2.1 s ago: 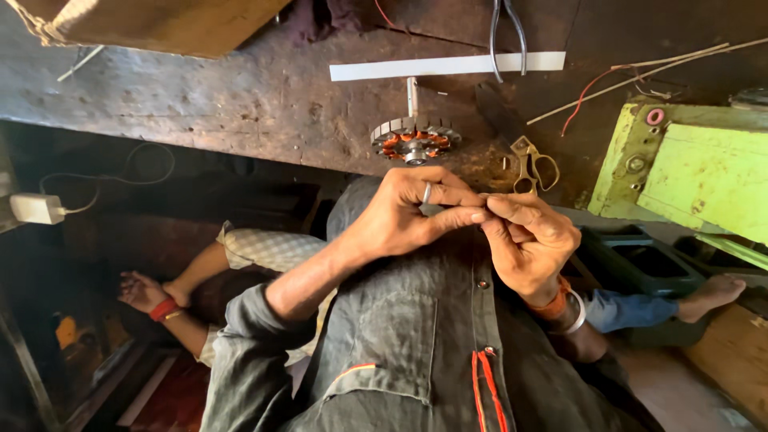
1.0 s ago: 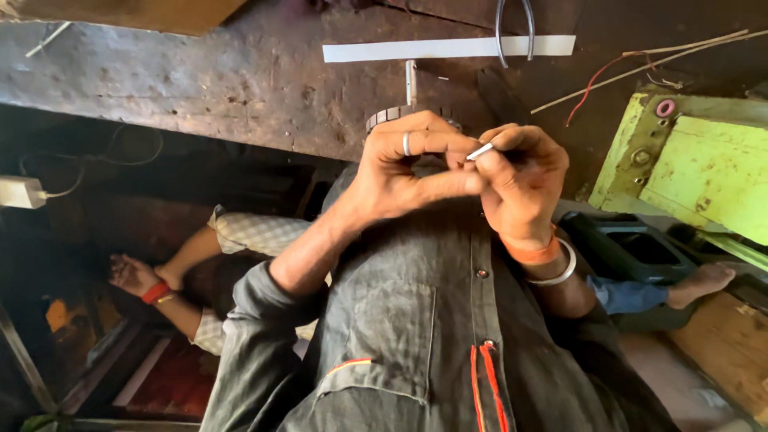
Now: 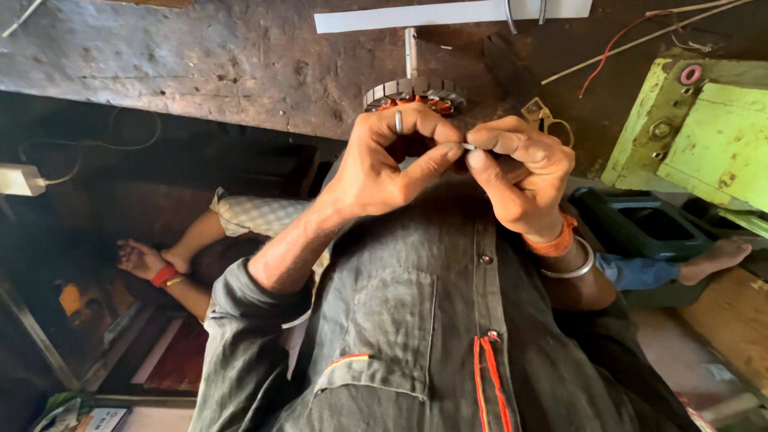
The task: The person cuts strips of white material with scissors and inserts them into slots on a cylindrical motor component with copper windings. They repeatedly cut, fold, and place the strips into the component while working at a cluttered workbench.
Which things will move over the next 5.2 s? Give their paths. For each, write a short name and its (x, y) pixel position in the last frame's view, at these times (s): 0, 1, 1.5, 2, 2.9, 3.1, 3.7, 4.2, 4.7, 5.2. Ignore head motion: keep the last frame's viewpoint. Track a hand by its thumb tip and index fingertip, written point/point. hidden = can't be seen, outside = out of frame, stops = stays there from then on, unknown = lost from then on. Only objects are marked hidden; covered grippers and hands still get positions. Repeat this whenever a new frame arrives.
motor stator with copper windings and shaft: (414, 94) (414, 94) (414, 94) (414, 94) (414, 94) (414, 94) (414, 94) (414, 94) (434, 93) (438, 98)
small folded white insulation piece: (469, 146) (452, 124) (454, 170) (464, 175) (464, 162) (465, 147) (468, 134) (470, 146) (487, 102) (495, 109)
left hand: (453, 151)/(452, 148) (450, 138)/(454, 119) (448, 190)/(450, 169) (456, 188)/(462, 167) (454, 166)/(449, 160) (459, 153)/(452, 147) (455, 149)/(463, 142) (458, 146)/(465, 142) (437, 106)/(429, 74) (448, 134)/(451, 103)
right hand: (475, 151)/(474, 142) (466, 132)/(458, 120) (467, 181)/(462, 163) (470, 179)/(473, 163) (466, 174)/(472, 153) (465, 169)/(474, 144) (480, 138)/(483, 134) (470, 157)/(481, 144) (497, 104)/(503, 99) (495, 100)/(490, 104)

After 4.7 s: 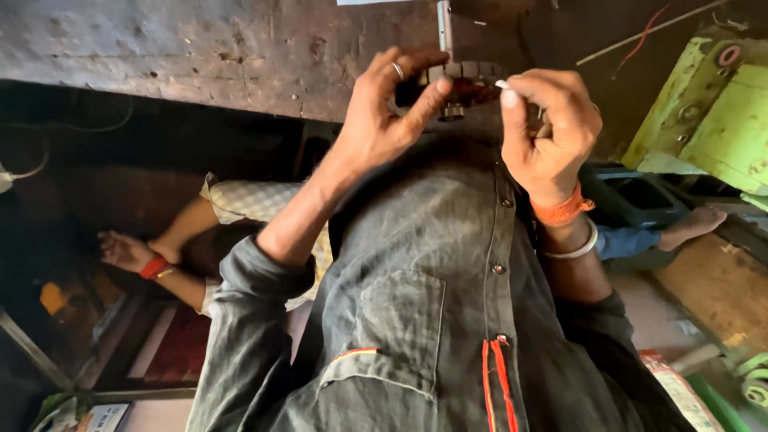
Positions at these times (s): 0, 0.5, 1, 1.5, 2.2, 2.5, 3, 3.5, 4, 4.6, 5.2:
motor stator with copper windings and shaft: (454, 84) (455, 87) (452, 87) (460, 70) (461, 76) (458, 77) (460, 77) (458, 77) (455, 77) (452, 81) (439, 89)
small folded white insulation piece: (502, 84) (508, 90) (500, 89) (503, 142) (490, 131) (491, 130) (485, 136) (496, 93) (477, 106) (474, 103) (464, 106)
left hand: (446, 88)/(438, 50) (456, 118)/(460, 83) (450, 120)/(457, 85) (455, 115)/(459, 74) (454, 113)/(456, 73) (453, 109)/(455, 72) (454, 105)/(456, 67) (454, 108)/(455, 69) (453, 112)/(455, 75) (459, 116)/(460, 78) (456, 115)/(459, 81)
right hand: (513, 87)/(520, 81) (509, 80)/(503, 85) (503, 85)/(500, 79) (514, 131)/(508, 111) (491, 130)/(483, 103) (491, 129)/(478, 100) (487, 131)/(482, 97) (499, 111)/(504, 105) (497, 111)/(484, 105) (488, 115)/(481, 106) (477, 114)/(473, 107)

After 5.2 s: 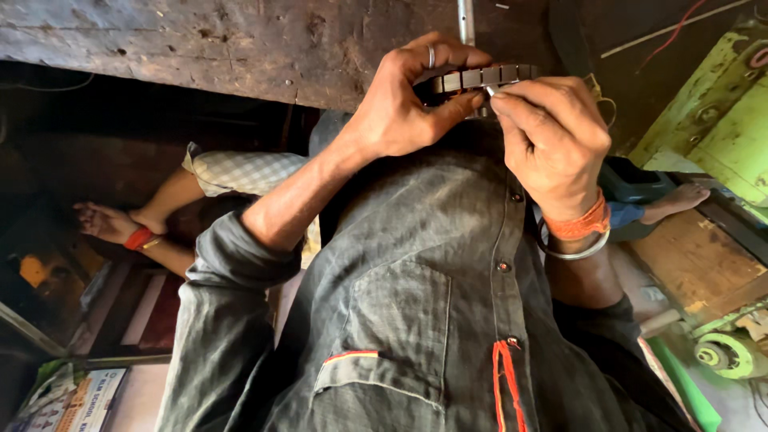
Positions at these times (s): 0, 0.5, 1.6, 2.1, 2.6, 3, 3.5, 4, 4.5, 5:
motor stator with copper windings and shaft: (479, 80) (457, 80) (465, 79) (456, 70) (467, 61) (492, 62) (507, 70) (515, 92) (509, 83) (505, 65)
left hand: (479, 100)/(486, 61) (475, 103)/(481, 66) (473, 102)/(478, 64) (478, 100)/(482, 61) (479, 102)/(487, 48) (483, 97)/(491, 50) (484, 94)/(496, 52) (474, 134)/(489, 91) (472, 129)/(481, 97) (475, 129)/(482, 97)
right hand: (502, 100)/(502, 93) (505, 108)/(499, 99) (503, 106)/(504, 98) (505, 101)/(504, 95) (495, 105)/(498, 90) (505, 97)/(508, 83) (511, 97)/(532, 79) (489, 130)/(518, 99) (483, 135)/(508, 111) (490, 134)/(513, 116)

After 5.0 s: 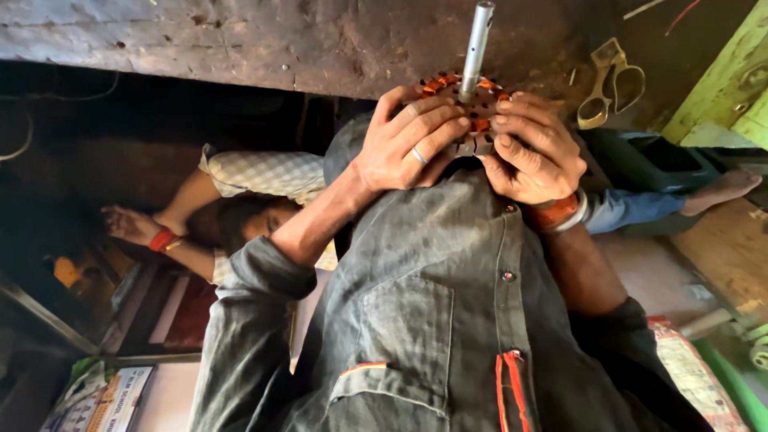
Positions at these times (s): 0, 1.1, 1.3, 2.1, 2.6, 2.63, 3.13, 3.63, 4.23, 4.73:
motor stator with copper windings and shaft: (463, 115) (470, 112) (474, 78) outside stops
left hand: (463, 142)/(464, 117) (472, 124)/(475, 91) (481, 116)/(476, 50) (361, 15)/outside outside outside outside outside outside outside
right hand: (477, 149)/(496, 134) (497, 115)/(513, 86) (509, 76)/(525, 41) (559, 75)/(587, 36) (623, 178)/(626, 169) (635, 185)/(636, 176) (671, 287)/(671, 283) (620, 264)/(618, 258) (627, 246)/(624, 241) unknown

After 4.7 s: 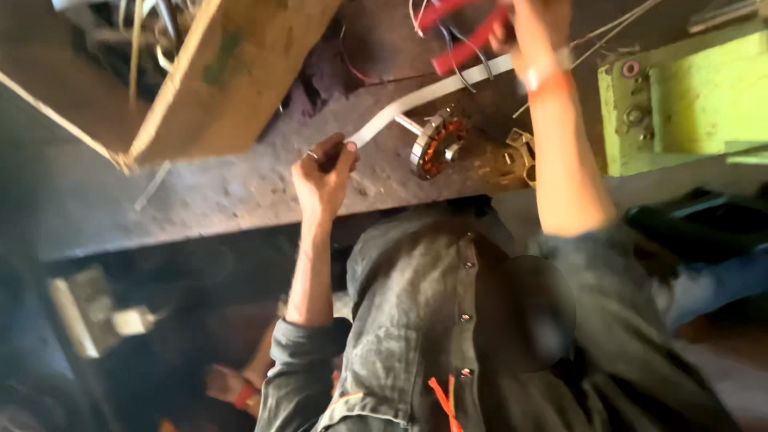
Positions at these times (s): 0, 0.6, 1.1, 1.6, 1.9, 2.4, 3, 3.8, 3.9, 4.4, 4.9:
long white insulation strip: (428, 92) (415, 80) (425, 77) (450, 63) (459, 63) (450, 75) (440, 68) (418, 59) stops
brass-handled scissors: (516, 138) (516, 138) (492, 143) (492, 174) (475, 149) (463, 151) (459, 150) (480, 130) stops
left hand: (346, 148)/(341, 139) (337, 135)/(331, 130) (376, 107)/(369, 95) (416, 90)/(416, 79) (441, 91)/(445, 84) (429, 91)/(416, 111) (428, 95)/(431, 87) (466, 68)/(462, 55) (474, 71)/(470, 58) (479, 73)/(473, 65) (476, 75)/(471, 66)

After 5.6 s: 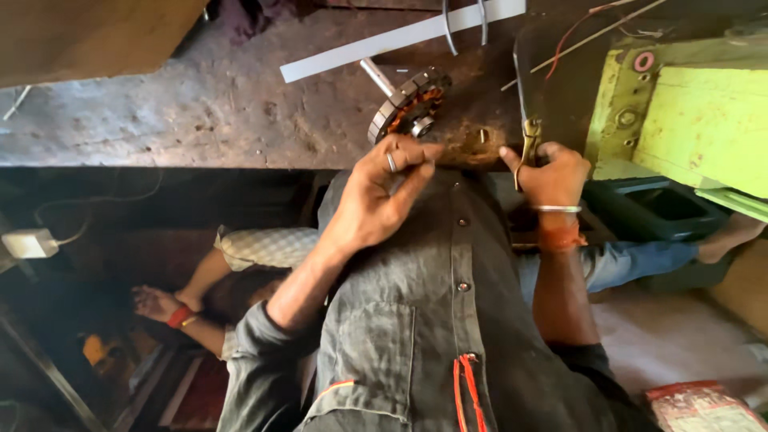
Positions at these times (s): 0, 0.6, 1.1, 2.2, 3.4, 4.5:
brass-handled scissors: (528, 120) (533, 80) stops
small folded white insulation piece: (437, 154) (471, 166) (472, 176) (452, 155) (441, 170) (469, 150)
left hand: (433, 169)/(439, 148) (462, 175)/(467, 164) (462, 189)/(467, 177) (456, 176)/(455, 157) (436, 176)/(439, 178) (456, 162)/(464, 147)
right hand: (500, 150)/(534, 161) (480, 175)/(479, 162) (475, 184)/(477, 168) (459, 163)/(467, 151) (449, 173)/(441, 172) (477, 158)/(479, 142)

